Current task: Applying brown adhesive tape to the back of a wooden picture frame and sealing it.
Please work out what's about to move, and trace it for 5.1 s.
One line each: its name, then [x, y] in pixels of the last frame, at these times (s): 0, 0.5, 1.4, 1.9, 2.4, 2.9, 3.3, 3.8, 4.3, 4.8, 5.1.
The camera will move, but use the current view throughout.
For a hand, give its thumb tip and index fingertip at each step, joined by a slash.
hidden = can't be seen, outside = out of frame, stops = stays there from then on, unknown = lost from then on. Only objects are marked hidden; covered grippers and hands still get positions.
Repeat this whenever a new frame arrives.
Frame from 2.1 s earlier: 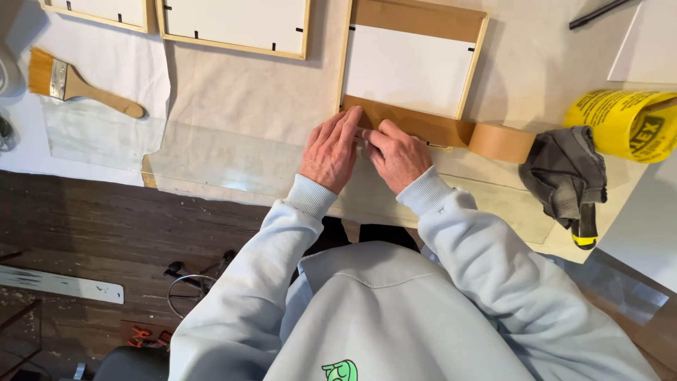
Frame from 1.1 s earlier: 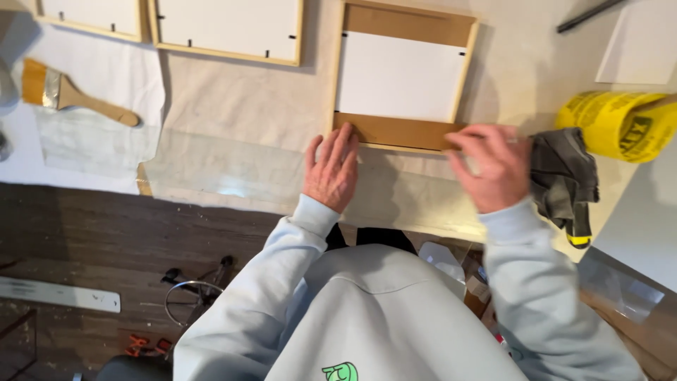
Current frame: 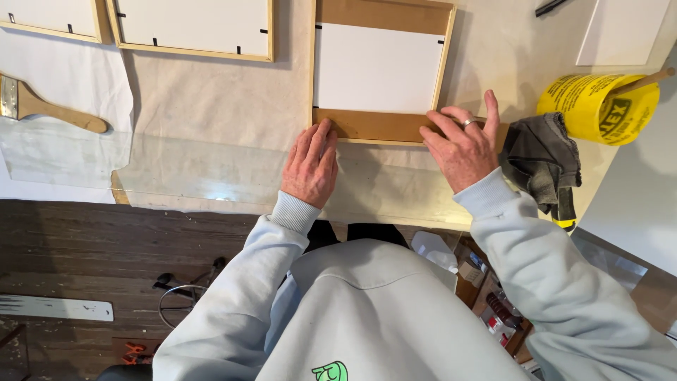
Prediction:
roll of brown paper tape: [500, 137] [500, 137] [500, 137] [500, 137] [500, 137] [500, 137] [520, 120] [514, 107] [559, 77] stops
strip of brown paper tape: [376, 126] [375, 125] [373, 127] [374, 125] [374, 126] [373, 123] [351, 112] [392, 188] [440, 197] [456, 189] [452, 178]
left hand: [334, 148]/[335, 129] [333, 148]/[333, 129] [343, 144]/[333, 129] [345, 144]/[334, 127] [342, 142]/[333, 126] [339, 119]/[327, 119] [410, 125]/[419, 103] [407, 160]/[409, 154] [442, 170]/[441, 162] [485, 146]/[479, 123] [479, 136]/[472, 122]
right hand: [424, 132]/[423, 125] [423, 131]/[424, 127] [422, 127]/[425, 120] [424, 113]/[426, 116] [423, 129]/[425, 114] [428, 104]/[432, 110] [466, 125]/[515, 89] [490, 88]/[491, 71] [494, 155]/[508, 134] [493, 147]/[499, 138] [493, 135]/[491, 132]

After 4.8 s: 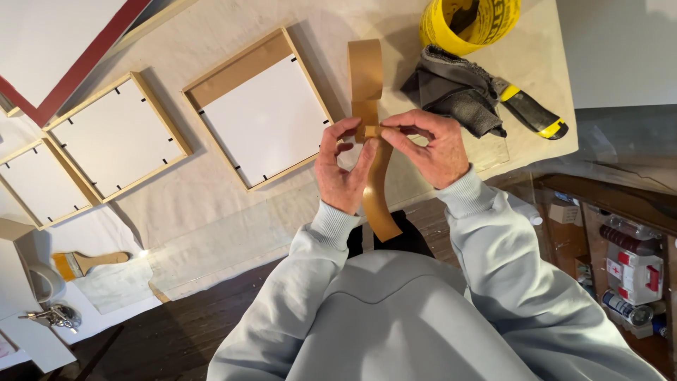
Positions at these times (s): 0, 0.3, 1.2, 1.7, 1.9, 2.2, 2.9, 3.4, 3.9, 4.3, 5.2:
yellow and black utility knife: [533, 112] [533, 112] [533, 112] [533, 112] [533, 112] [533, 112] [533, 112] [576, 116] [436, 138] [422, 127] [425, 134]
left hand: [376, 139]/[362, 123] [374, 130]/[363, 121] [372, 135]/[371, 133] [369, 142]/[369, 138] [371, 143]/[372, 140] [335, 143]/[339, 136] [350, 152]/[350, 146] [349, 148]/[346, 140] [356, 140]/[353, 135] [371, 147]/[364, 136] [378, 156]/[374, 134]
right hand: [383, 136]/[386, 124] [386, 120]/[386, 118] [384, 130]/[386, 125] [384, 139]/[385, 135] [383, 140]/[385, 137] [397, 140]/[398, 136] [491, 118]/[489, 110] [548, 129]/[568, 95] [429, 144]/[418, 127] [421, 135]/[403, 114] [423, 142]/[412, 122]

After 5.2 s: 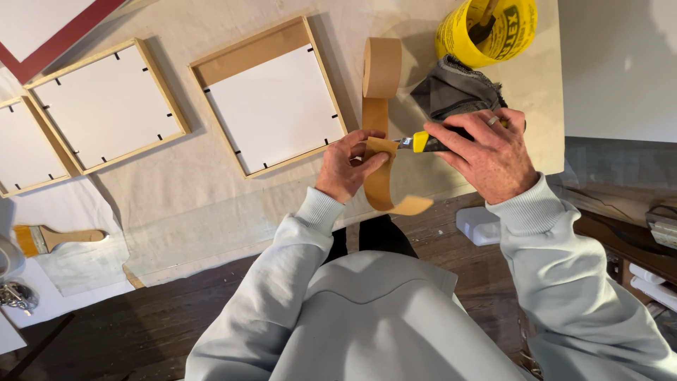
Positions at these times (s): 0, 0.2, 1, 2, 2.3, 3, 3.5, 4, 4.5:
roll of brown paper tape: [382, 68] [382, 68] [382, 68] [382, 68] [382, 68] [366, 82] [342, 85] stops
strip of brown paper tape: [378, 188] [374, 188] [371, 196] [379, 187] [357, 135] [333, 238] [323, 243] [325, 269] [297, 240]
yellow and black utility knife: [444, 139] [447, 141] [446, 141] [565, 137] [542, 135] [514, 148] stops
left hand: [387, 157]/[384, 135] [386, 160]/[383, 137] [384, 166]/[385, 140] [393, 145]/[398, 127] [349, 133]/[333, 72] [307, 203]/[306, 187] [300, 208]/[287, 184] [277, 228]/[287, 221] [237, 238]/[239, 231]
right hand: [436, 148]/[428, 126] [436, 152]/[429, 130] [437, 153]/[424, 132] [543, 140]/[567, 117] [528, 138]/[553, 117] [383, 76]/[369, 48] [338, 183]/[330, 161] [326, 230]/[324, 212] [369, 231]/[366, 212]

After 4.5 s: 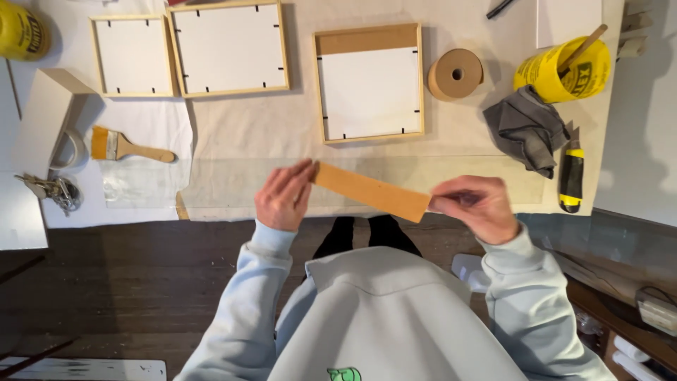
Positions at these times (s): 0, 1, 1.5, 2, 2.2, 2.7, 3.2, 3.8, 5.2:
strip of brown paper tape: [371, 192] [341, 170] [341, 170] [341, 170] [341, 170] [341, 170] [341, 170] [348, 184] [348, 190]
black foam brush with wooden handle: [578, 53] [578, 53] [565, 75] [575, 73] [570, 65] [565, 66] [605, 113] [350, 186] [412, 189]
left hand: [313, 174]/[320, 167] [392, 173]/[385, 135] [538, 122]/[566, 46] [529, 122]/[561, 49] [529, 119]/[557, 46] [534, 115]/[544, 41] [480, 167]/[473, 127] [324, 213]/[313, 189] [313, 211]/[315, 194]
right hand: [432, 207]/[434, 190] [514, 127]/[520, 124] [562, 72]/[574, 69] [576, 62]/[592, 69] [576, 56]/[592, 57] [566, 57]/[589, 61] [653, 114]/[655, 106] [352, 190]/[357, 184] [415, 194]/[419, 189]

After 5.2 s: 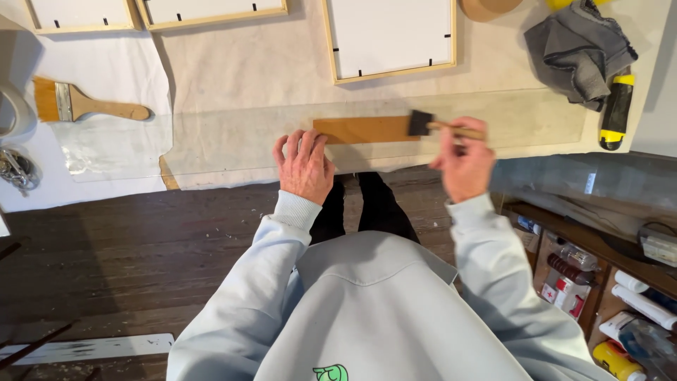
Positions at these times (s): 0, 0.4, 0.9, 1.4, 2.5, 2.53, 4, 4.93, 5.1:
strip of brown paper tape: [366, 129] [366, 129] [341, 135] hidden [375, 134] [380, 131] [399, 112] [395, 68] [396, 67]
black foam brush with wooden handle: [439, 126] [399, 137] [361, 138] [293, 137] outside outside outside hidden hidden
left hand: [323, 157]/[325, 137] [323, 157]/[324, 136] [419, 176]/[406, 150] [422, 167]/[408, 151] [394, 171]/[396, 136] [397, 170]/[399, 135] [348, 134]/[341, 99] [340, 83]/[328, 46] [340, 83]/[330, 47]
right hand: [443, 130]/[448, 125] [405, 141]/[408, 133] [359, 132]/[362, 126] [294, 139]/[304, 129] outside outside [444, 114]/[450, 104] [439, 70]/[440, 62] [439, 70]/[441, 61]

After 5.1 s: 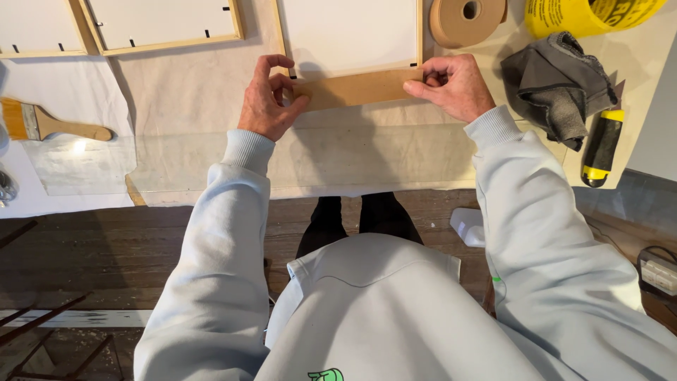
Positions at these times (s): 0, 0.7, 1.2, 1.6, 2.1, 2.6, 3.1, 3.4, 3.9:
right hand: [411, 89]/[413, 80] [409, 91]/[414, 80] [409, 88]/[414, 80] [409, 90]/[415, 79] [408, 92]/[416, 79] [415, 94]/[435, 55] [416, 95]/[438, 57] [417, 93]/[437, 57] [419, 93]/[438, 68]

